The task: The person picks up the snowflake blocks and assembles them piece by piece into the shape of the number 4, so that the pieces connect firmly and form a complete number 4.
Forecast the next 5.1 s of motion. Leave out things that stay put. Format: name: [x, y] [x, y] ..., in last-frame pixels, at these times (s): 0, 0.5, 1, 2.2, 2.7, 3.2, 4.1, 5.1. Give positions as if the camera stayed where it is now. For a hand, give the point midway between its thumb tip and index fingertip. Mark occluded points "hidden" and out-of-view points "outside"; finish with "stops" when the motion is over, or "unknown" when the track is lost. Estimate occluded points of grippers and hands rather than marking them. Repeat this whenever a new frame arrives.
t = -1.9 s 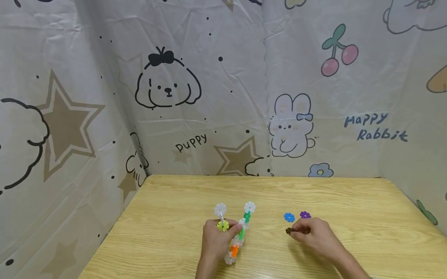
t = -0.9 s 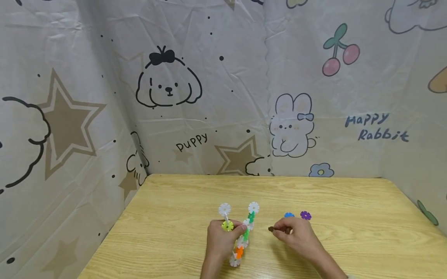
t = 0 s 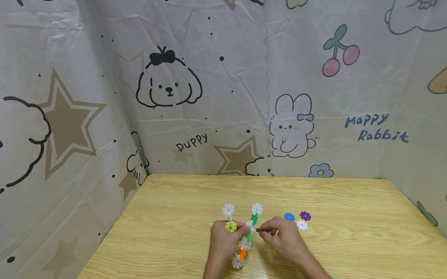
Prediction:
brown snowflake block: [260, 230] [258, 230] [257, 232] [254, 228] stops
right hand: [258, 230] [257, 230] [257, 232] [280, 223] [290, 221] [298, 219] [299, 222] [293, 225]

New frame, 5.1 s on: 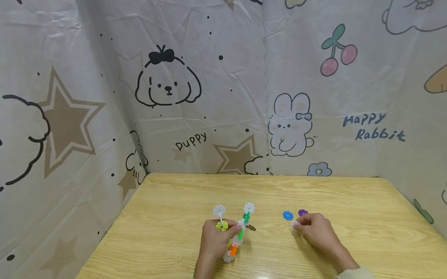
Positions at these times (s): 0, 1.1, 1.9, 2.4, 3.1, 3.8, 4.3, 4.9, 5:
white snowflake block: [296, 225] [278, 226] [266, 228] [261, 229] [261, 231] [262, 231] [262, 230] [261, 233] [260, 234]
right hand: [292, 223] [275, 225] [264, 226] [259, 227] [259, 230] [259, 230] [259, 229] [262, 226] [263, 222]

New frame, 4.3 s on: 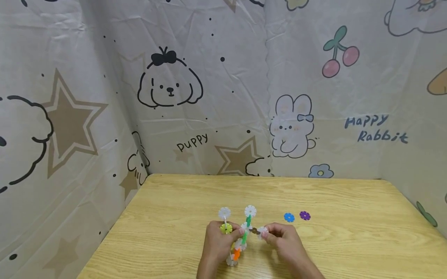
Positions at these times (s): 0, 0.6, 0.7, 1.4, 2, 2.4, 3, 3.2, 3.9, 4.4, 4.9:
multicolored snowflake block assembly: [244, 239] [242, 238] [243, 238] [245, 243] [246, 244] [248, 246] [249, 243] [249, 238] [253, 222] [250, 221] [246, 224]
brown snowflake block: [255, 231] [255, 232] [255, 233] [258, 241] [259, 244] [259, 246] [261, 244] [261, 241] [264, 229] [260, 229] [255, 232]
white snowflake block: [263, 232] [262, 234] [261, 236] [261, 245] [262, 249] [261, 251] [263, 248] [263, 245] [264, 235] [258, 233] [254, 237]
left hand: [243, 228] [243, 226] [243, 227] [247, 232] [248, 235] [249, 236] [251, 228] [251, 220] [238, 220] [246, 226] [249, 223]
right hand: [260, 231] [263, 227] [264, 224] [259, 217] [255, 230] [256, 235] [256, 233] [258, 229] [264, 218] [261, 217] [256, 220]

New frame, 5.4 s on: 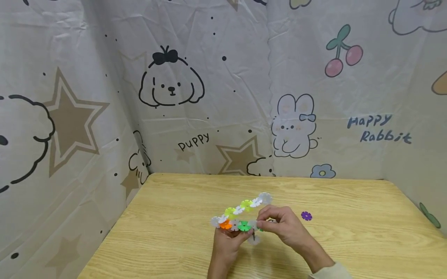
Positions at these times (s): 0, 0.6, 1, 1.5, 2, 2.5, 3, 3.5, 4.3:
multicolored snowflake block assembly: [244, 226] [238, 224] [236, 225] [233, 226] [230, 227] [227, 228] [228, 228] [231, 228] [236, 227]
brown snowflake block: [254, 236] [247, 233] [245, 233] [241, 235] [237, 236] [236, 236] [235, 237] [239, 236] [244, 234]
white snowflake block: [254, 240] [247, 238] [244, 238] [240, 240] [236, 241] [234, 241] [234, 242] [237, 242] [242, 240]
blue snowflake block: [292, 218] [292, 218] [292, 218] [292, 218] [289, 218] [290, 217] [290, 218] [291, 219] [284, 213]
left hand: [248, 222] [242, 220] [239, 220] [237, 222] [234, 223] [231, 222] [232, 223] [234, 222] [240, 222]
right hand: [255, 221] [270, 206] [278, 205] [285, 208] [289, 211] [287, 217] [290, 216] [291, 220] [284, 213]

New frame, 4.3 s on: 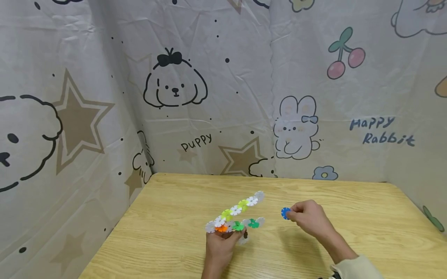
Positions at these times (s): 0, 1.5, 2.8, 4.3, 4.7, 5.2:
multicolored snowflake block assembly: [237, 226] [246, 227] [250, 229] [241, 224] stops
brown snowflake block: [246, 234] [253, 235] [256, 236] [248, 232] stops
blue snowflake block: [286, 213] [263, 212] [258, 218] [250, 214] stops
left hand: [241, 222] [250, 222] [253, 222] [244, 218] [243, 220] [241, 221]
right hand: [285, 214] [264, 212] [262, 221] [278, 211] [288, 210] [298, 210]

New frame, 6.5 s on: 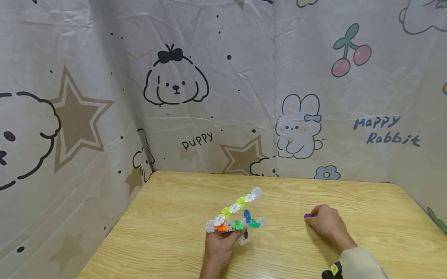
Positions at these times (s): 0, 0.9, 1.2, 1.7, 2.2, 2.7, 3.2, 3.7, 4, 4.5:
multicolored snowflake block assembly: [237, 226] [240, 226] [241, 225] [242, 226] [244, 227] [245, 227] [247, 228] stops
brown snowflake block: [246, 234] [248, 235] [249, 235] [250, 236] [252, 237] [253, 238] [255, 239] stops
white snowflake block: [243, 240] [246, 241] [247, 241] [248, 242] [249, 243] [251, 244] [253, 244] stops
blue snowflake block: [247, 215] [249, 216] [250, 216] [252, 217] [254, 218] [255, 219] [257, 220] [260, 221] stops
purple snowflake block: [309, 216] [311, 220] [306, 217] [293, 212] [282, 210] [275, 210] [268, 210] [265, 210] [264, 210] [261, 212]
left hand: [242, 221] [243, 220] [244, 220] [245, 222] [246, 222] [248, 222] [250, 223] stops
right hand: [305, 216] [308, 220] [304, 218] [292, 212] [282, 211] [273, 211] [267, 210] [264, 210] [263, 210] [260, 211]

